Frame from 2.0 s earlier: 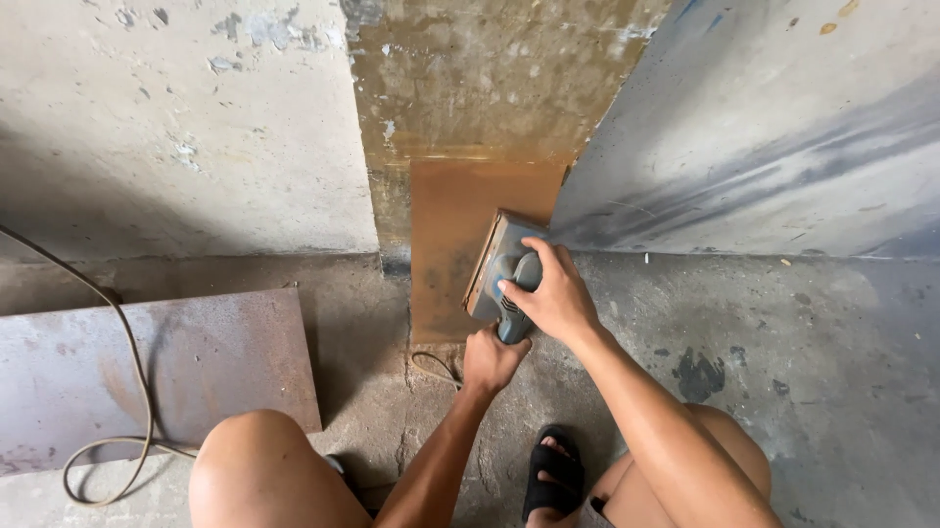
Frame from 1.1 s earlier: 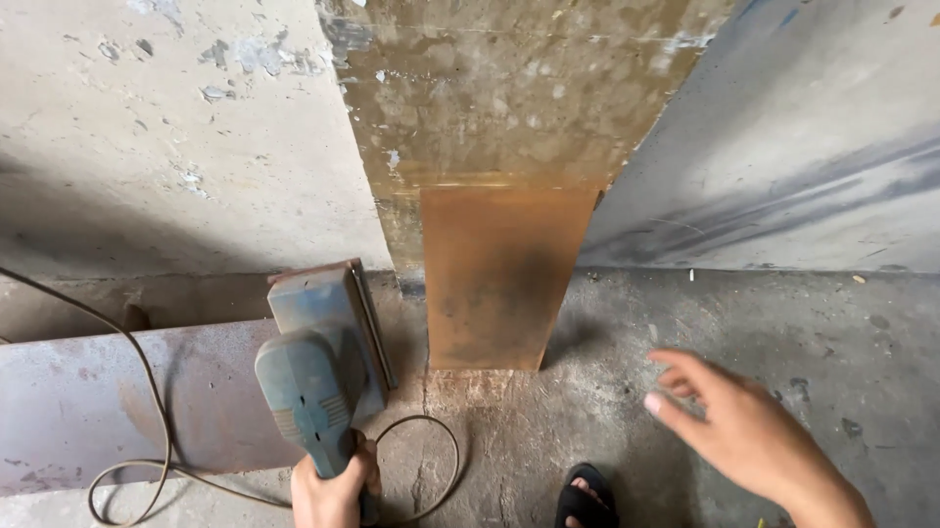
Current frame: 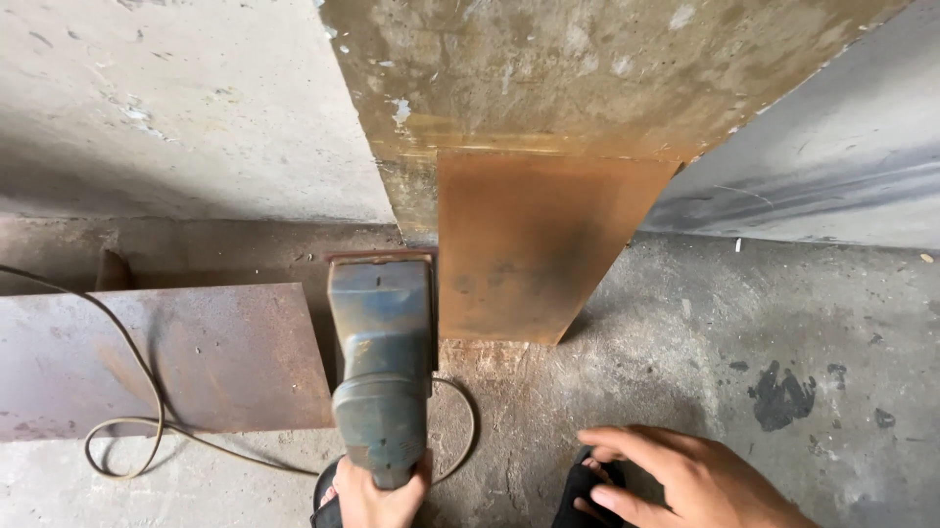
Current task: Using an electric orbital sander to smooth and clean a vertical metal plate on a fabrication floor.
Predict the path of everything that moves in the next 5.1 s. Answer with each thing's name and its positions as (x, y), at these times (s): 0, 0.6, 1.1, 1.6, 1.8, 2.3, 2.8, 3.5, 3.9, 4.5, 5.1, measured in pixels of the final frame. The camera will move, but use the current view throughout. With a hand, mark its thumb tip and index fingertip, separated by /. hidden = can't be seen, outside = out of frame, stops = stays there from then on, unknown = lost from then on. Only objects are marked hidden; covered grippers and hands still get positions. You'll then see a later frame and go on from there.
blue-gray electric orbital sander: (382, 359) (496, 361) (573, 304) (581, 269) (556, 267) (558, 275) (555, 290) (564, 286) (583, 270) (560, 287) (559, 289)
left hand: (428, 455)/(398, 473) (525, 485)/(495, 430) (322, 400)/(292, 373) (329, 442)/(313, 399) (328, 464)/(315, 412) (354, 475)/(331, 425) (372, 472)/(355, 418) (393, 471)/(372, 419) (399, 476)/(377, 422) (412, 475)/(387, 427) (424, 475)/(403, 426)
right hand: (600, 499)/(582, 439) (451, 441)/(564, 406) (565, 338)/(646, 328) (575, 306)/(646, 301) (545, 306)/(622, 300) (540, 315)/(616, 306) (532, 322)/(607, 312) (537, 320)/(615, 306) (566, 312)/(645, 302) (528, 324)/(605, 303) (525, 327)/(604, 305)

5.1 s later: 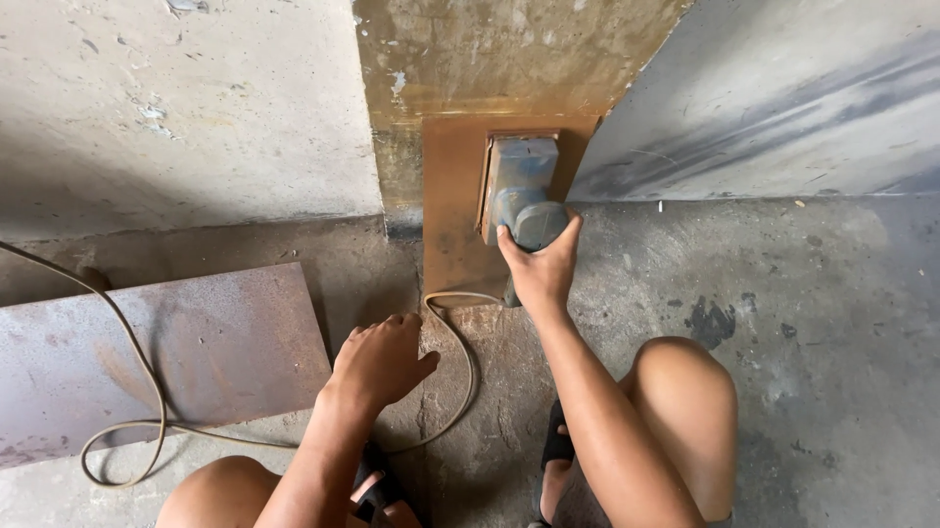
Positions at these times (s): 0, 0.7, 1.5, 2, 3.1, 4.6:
blue-gray electric orbital sander: (521, 199) (527, 206) (519, 212) (510, 220) (508, 233) (502, 214)
right hand: (501, 232)/(554, 209) (507, 238)/(561, 217) (499, 246)/(551, 223) (489, 256)/(540, 233) (485, 260)/(535, 245) (474, 247)/(530, 229)

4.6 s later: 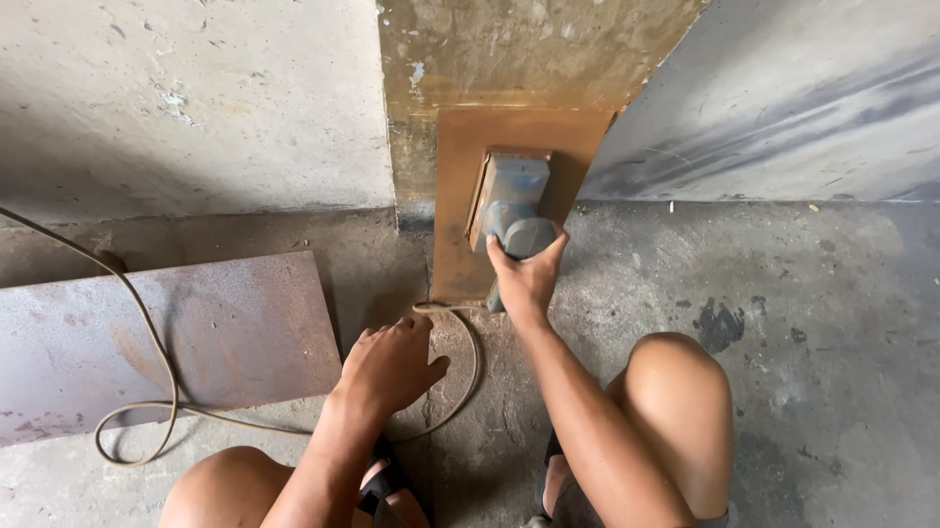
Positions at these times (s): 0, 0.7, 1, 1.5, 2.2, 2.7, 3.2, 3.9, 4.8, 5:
blue-gray electric orbital sander: (513, 211) (517, 201) (509, 229) (497, 249) (501, 226) (525, 229) (511, 249) (510, 228) (546, 261) (557, 263)
right hand: (483, 243)/(540, 227) (498, 230)/(554, 216) (482, 263)/(536, 244) (479, 283)/(525, 258) (476, 261)/(530, 236) (500, 261)/(553, 245) (490, 280)/(537, 262) (492, 259)/(542, 240) (549, 261)/(584, 258) (556, 266)/(590, 263)

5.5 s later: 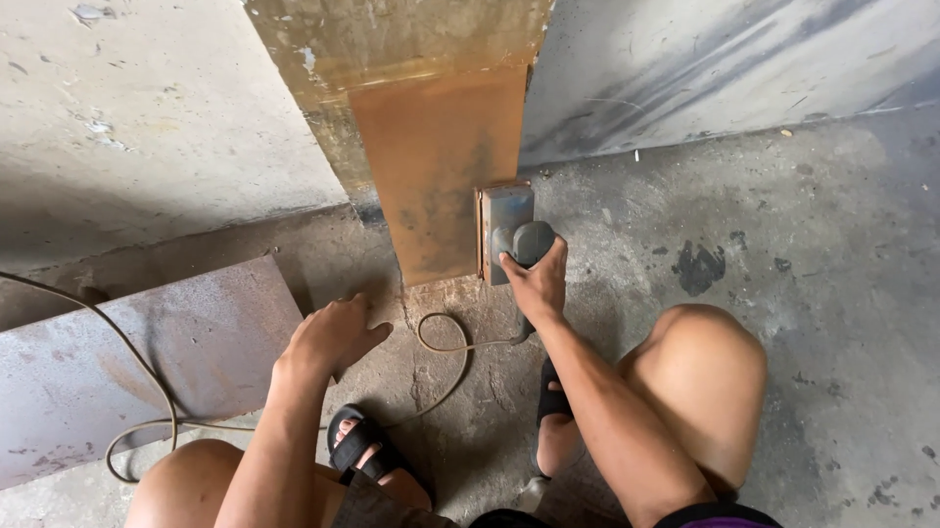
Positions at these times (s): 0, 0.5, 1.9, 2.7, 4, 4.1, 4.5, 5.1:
blue-gray electric orbital sander: (508, 236) (499, 235) (499, 213) (504, 191) (539, 210) (538, 207) (537, 186) (555, 145)
right hand: (503, 258)/(545, 240) (490, 256)/(531, 239) (492, 241)/(539, 219) (498, 223)/(546, 196) (520, 241)/(567, 225) (519, 239)/(567, 221) (520, 222)/(569, 203) (542, 176)/(598, 160)

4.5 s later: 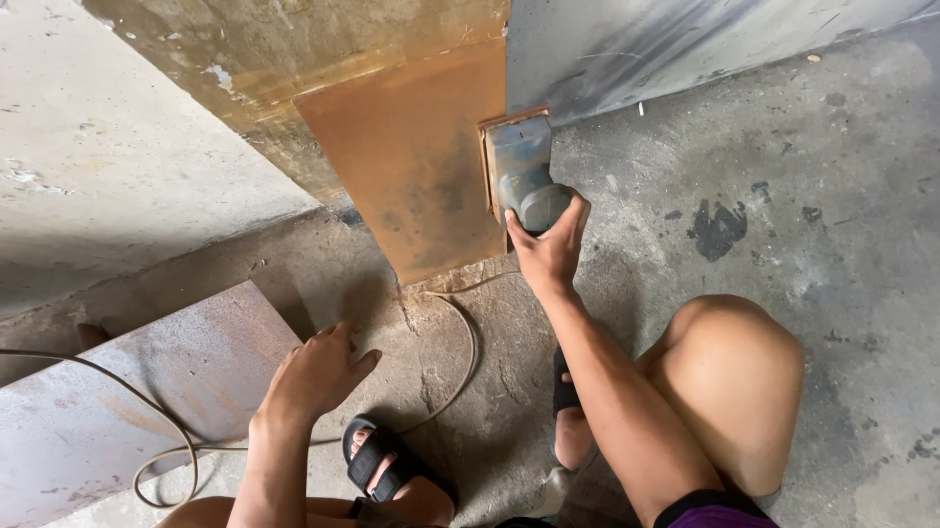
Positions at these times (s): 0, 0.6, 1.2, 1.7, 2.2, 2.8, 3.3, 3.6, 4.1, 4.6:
blue-gray electric orbital sander: (523, 176) (536, 132) (532, 184) (522, 163) (522, 142) (532, 105) (531, 140) (530, 158) (537, 146) (541, 109)
right hand: (508, 219)/(561, 192) (525, 171)/(589, 143) (520, 225)/(575, 199) (509, 209)/(562, 180) (510, 189)/(568, 160) (519, 150)/(586, 114) (518, 187)/(575, 154) (516, 206)/(570, 177) (525, 188)/(581, 159) (531, 156)/(595, 120)

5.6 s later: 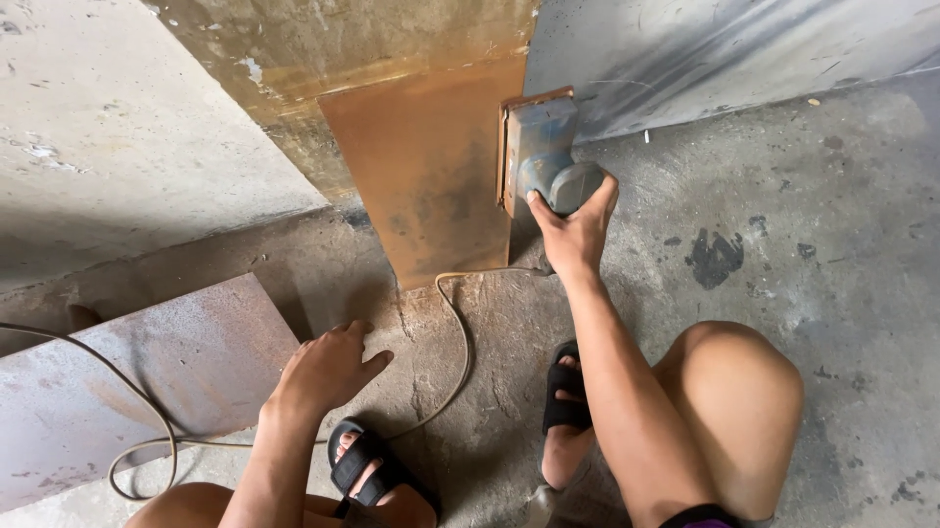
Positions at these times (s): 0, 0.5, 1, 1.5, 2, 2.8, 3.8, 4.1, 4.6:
blue-gray electric orbital sander: (545, 158) (527, 159) (465, 177) (432, 183) (398, 206) (385, 172) (388, 169) (388, 193) (378, 168)
left hand: (388, 359)/(367, 335) (384, 360)/(363, 337) (450, 312)/(421, 270) (484, 260)/(466, 247) (445, 276)/(429, 267) (442, 249)/(431, 241) (444, 249)/(431, 238) (446, 263)/(438, 256) (433, 247)/(422, 238)
right hand: (532, 198)/(591, 173) (508, 203)/(570, 181) (445, 213)/(508, 193) (403, 238)/(437, 203) (365, 257)/(397, 213) (353, 219)/(398, 175) (355, 218)/(403, 175) (355, 244)/(392, 200) (349, 218)/(394, 175)

